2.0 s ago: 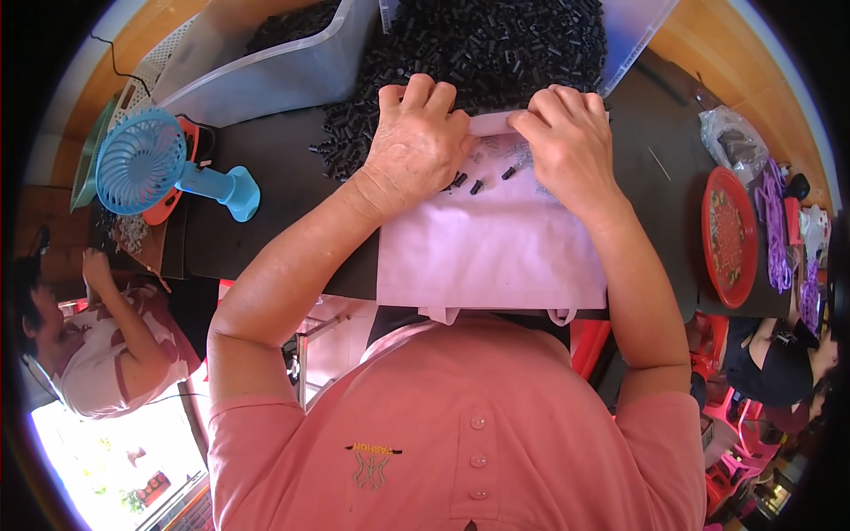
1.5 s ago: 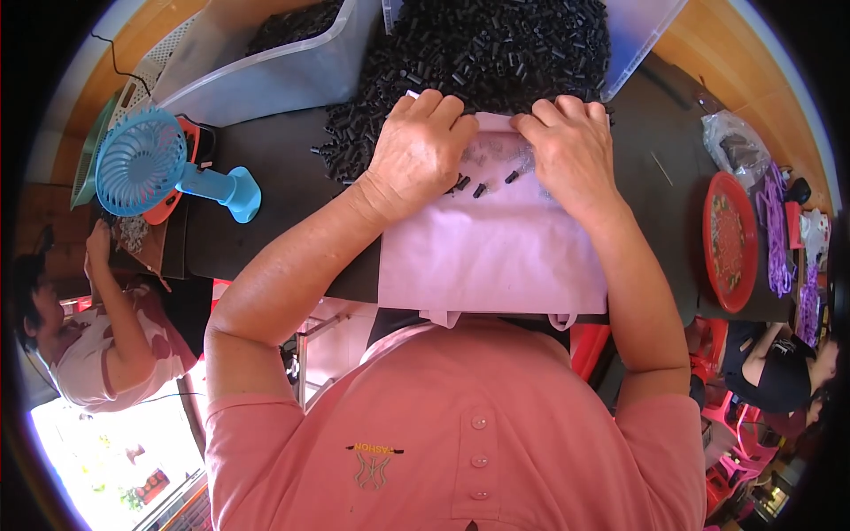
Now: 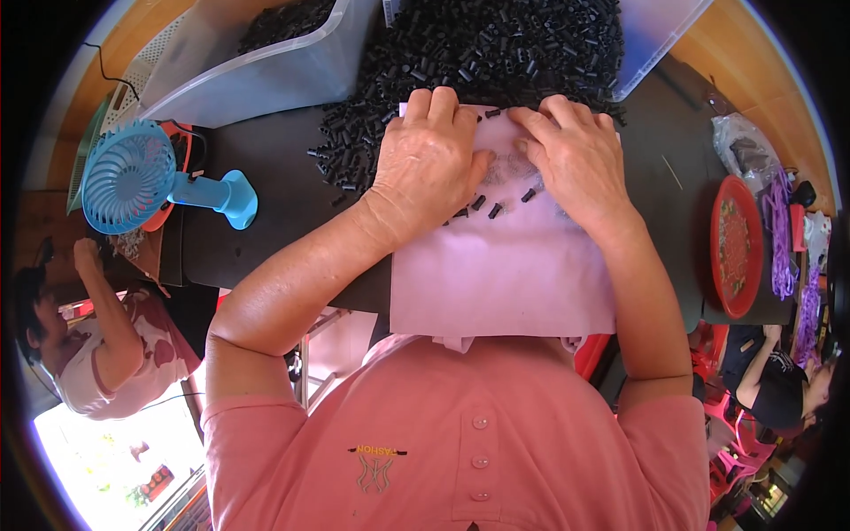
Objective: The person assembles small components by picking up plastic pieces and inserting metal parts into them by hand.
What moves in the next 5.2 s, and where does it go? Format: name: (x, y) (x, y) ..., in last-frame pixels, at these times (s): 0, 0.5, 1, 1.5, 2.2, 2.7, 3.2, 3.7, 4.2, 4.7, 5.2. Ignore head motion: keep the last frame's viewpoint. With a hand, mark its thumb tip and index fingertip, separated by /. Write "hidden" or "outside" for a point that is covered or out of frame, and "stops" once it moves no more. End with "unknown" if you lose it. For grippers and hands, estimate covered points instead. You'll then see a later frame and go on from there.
pink cloth tote bag: (502, 231) (499, 210) (501, 199) (511, 194) (511, 195) (509, 196) (512, 194) stops
handful of black plastic pieces: hidden hidden hidden hidden hidden (537, 63) (519, 109) stops
left hand: (481, 158)/(469, 125) (492, 158)/(471, 111) (503, 163)/(487, 99) (507, 155)/(494, 98) (507, 153)/(490, 101) (513, 149)/(491, 98) (501, 149)/(484, 101) (491, 144)/(480, 104) (483, 136)/(475, 101) stops
right hand: (523, 143)/(520, 117) (528, 137)/(528, 105) (533, 127)/(534, 98) (543, 126)/(537, 105) (586, 103)/(577, 79) (523, 49)/(525, 31) (553, 96)/(532, 75) (665, 121)/(664, 115) (670, 124)/(667, 118) (658, 104)/(657, 95) (644, 103)/(643, 90)

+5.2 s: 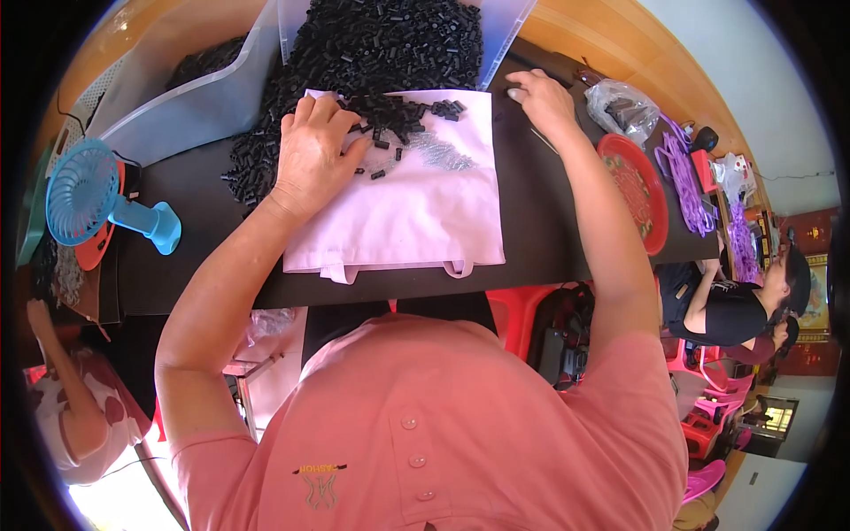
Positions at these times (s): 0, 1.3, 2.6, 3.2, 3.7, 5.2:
left hand: (360, 143)/(355, 121) (356, 141)/(351, 123) (373, 152)/(370, 131) (386, 187)/(388, 173) (371, 157)/(386, 148) (362, 94)/(362, 91)
right hand: (516, 94)/(513, 83) (507, 121)/(502, 117) (452, 116)/(441, 111) (441, 121)/(430, 115) (440, 116)/(432, 109) (625, 81)/(631, 78)

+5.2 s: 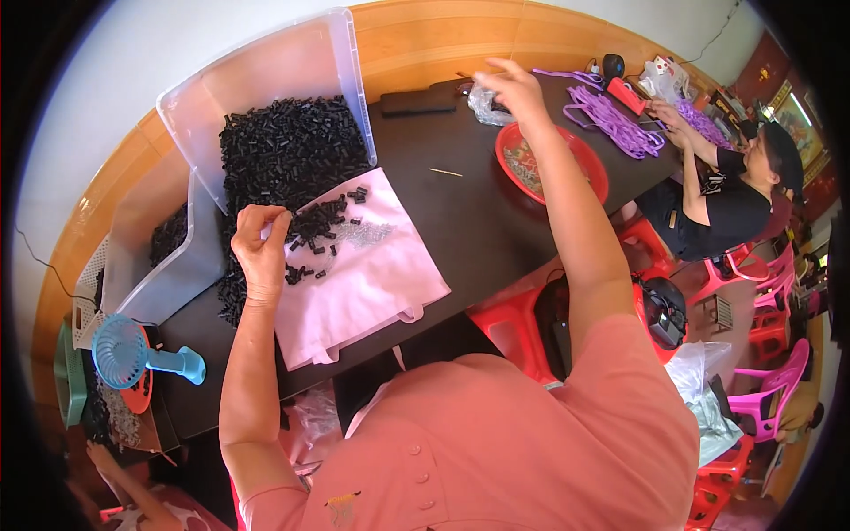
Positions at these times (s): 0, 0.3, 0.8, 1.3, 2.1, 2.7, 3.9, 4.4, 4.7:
small black plastic piece: hidden hidden hidden hidden hidden hidden (312, 218) (314, 220) (331, 215)
left hand: (284, 218)/(283, 216) (284, 218)/(283, 217) (285, 219)/(284, 218) (281, 217)/(279, 216) (292, 210)/(290, 207) (292, 212)/(288, 208) (308, 223)/(303, 217) (311, 225)/(306, 217) (325, 224)/(322, 219)
right hand: (484, 75)/(491, 68) (505, 73)/(509, 69) (561, 76)/(555, 90) (435, 175)/(426, 160) (435, 131)/(443, 133) (349, 210)/(348, 207) (360, 210)/(350, 210) (354, 210)/(347, 204) (341, 212)/(335, 206)

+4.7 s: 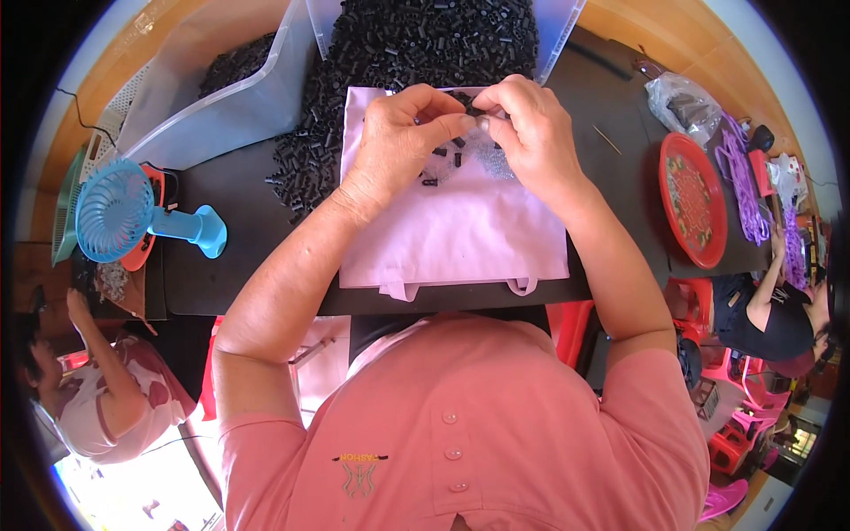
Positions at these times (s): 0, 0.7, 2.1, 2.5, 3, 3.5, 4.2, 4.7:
small black plastic piece: (474, 115) (471, 119) (452, 110) (452, 112) (454, 114) hidden hidden hidden
left hand: (463, 123)/(458, 114) (460, 116)/(464, 122) (446, 112)/(449, 113) (447, 114)/(450, 113) (446, 116)/(450, 115) (404, 113)/(396, 105) (451, 109)/(456, 110) (451, 107)/(463, 114)
right hand: (487, 119)/(487, 109) (480, 126)/(479, 115) (489, 135)/(478, 133) (485, 135)/(476, 131) (485, 143)/(474, 135) (485, 136)/(480, 131) (470, 128)/(475, 118) (471, 127)/(465, 103)

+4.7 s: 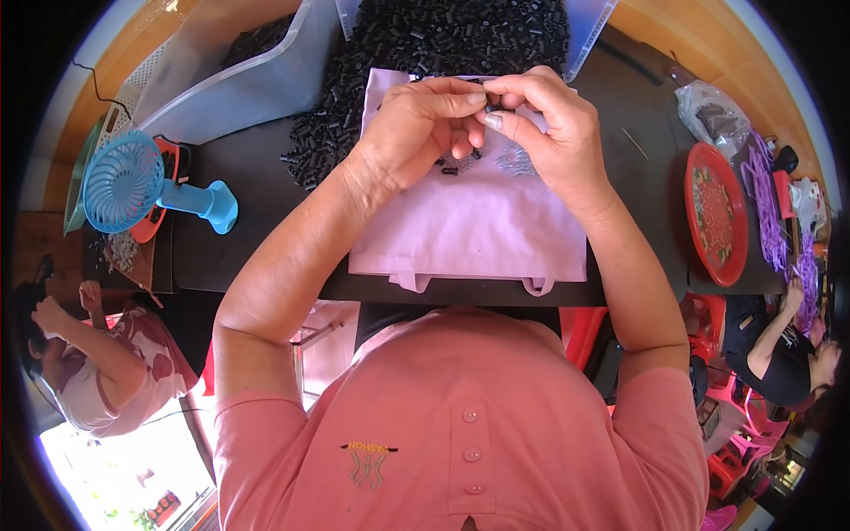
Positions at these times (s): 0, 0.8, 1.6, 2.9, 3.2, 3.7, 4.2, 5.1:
small black plastic piece: (489, 101) (494, 106) (475, 97) (471, 82) (471, 85) (475, 89) (496, 110) (486, 109)
left hand: (477, 93)/(489, 102) (486, 103)/(489, 111) (469, 85)/(476, 106) (463, 76)/(469, 84) (463, 81)/(468, 88) (467, 88)/(468, 92) (487, 114)/(484, 113) (483, 114)/(479, 109)
right hand: (497, 116)/(492, 90) (506, 109)/(504, 101) (540, 133)/(531, 131) (506, 135)/(500, 135) (509, 135)/(498, 132) (504, 135)/(499, 133) (526, 109)/(522, 103) (518, 135)/(511, 133)

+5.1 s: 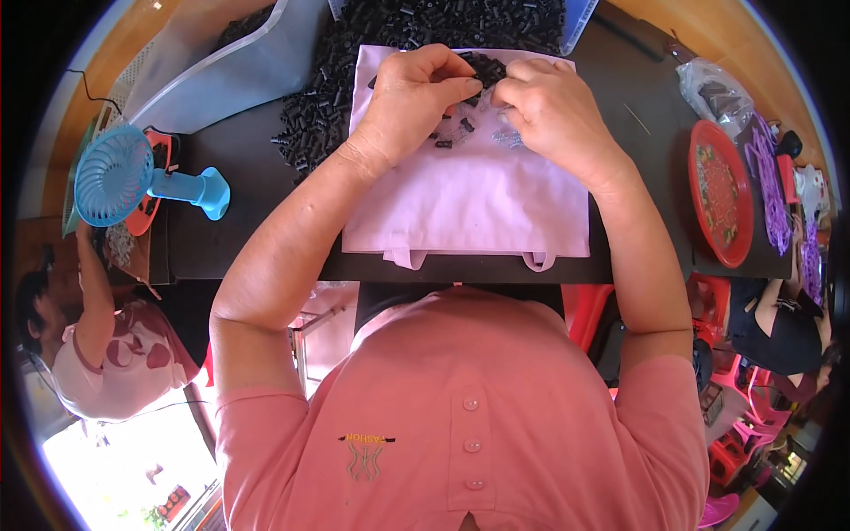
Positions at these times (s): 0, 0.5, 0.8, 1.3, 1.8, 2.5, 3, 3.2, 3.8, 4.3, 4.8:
small black plastic piece: (479, 82) (482, 84) (495, 80) (482, 77) (478, 78) (479, 78) (495, 87) stops
small metal spring: hidden hidden (496, 73) hidden hidden hidden (504, 84) (503, 89) (506, 87) hidden hidden
left hand: (476, 88)/(472, 83) (479, 87)/(477, 84) (487, 87)/(486, 87) (476, 76)/(479, 77) (472, 77)/(473, 77) (473, 80)/(474, 79) (485, 93)/(485, 89) (492, 100)/(490, 95) (493, 103)/(495, 100) (486, 93)/(487, 92) (489, 97)/(491, 93)
right hand: (513, 109)/(506, 107) (510, 93)/(503, 86) (509, 71)/(500, 61) (526, 70)/(519, 64) (532, 98)/(523, 97) (533, 91)/(527, 86) (520, 82)/(502, 75) (518, 86)/(500, 81) (516, 83)/(504, 76) (506, 76)/(495, 71) (512, 80)/(494, 69)

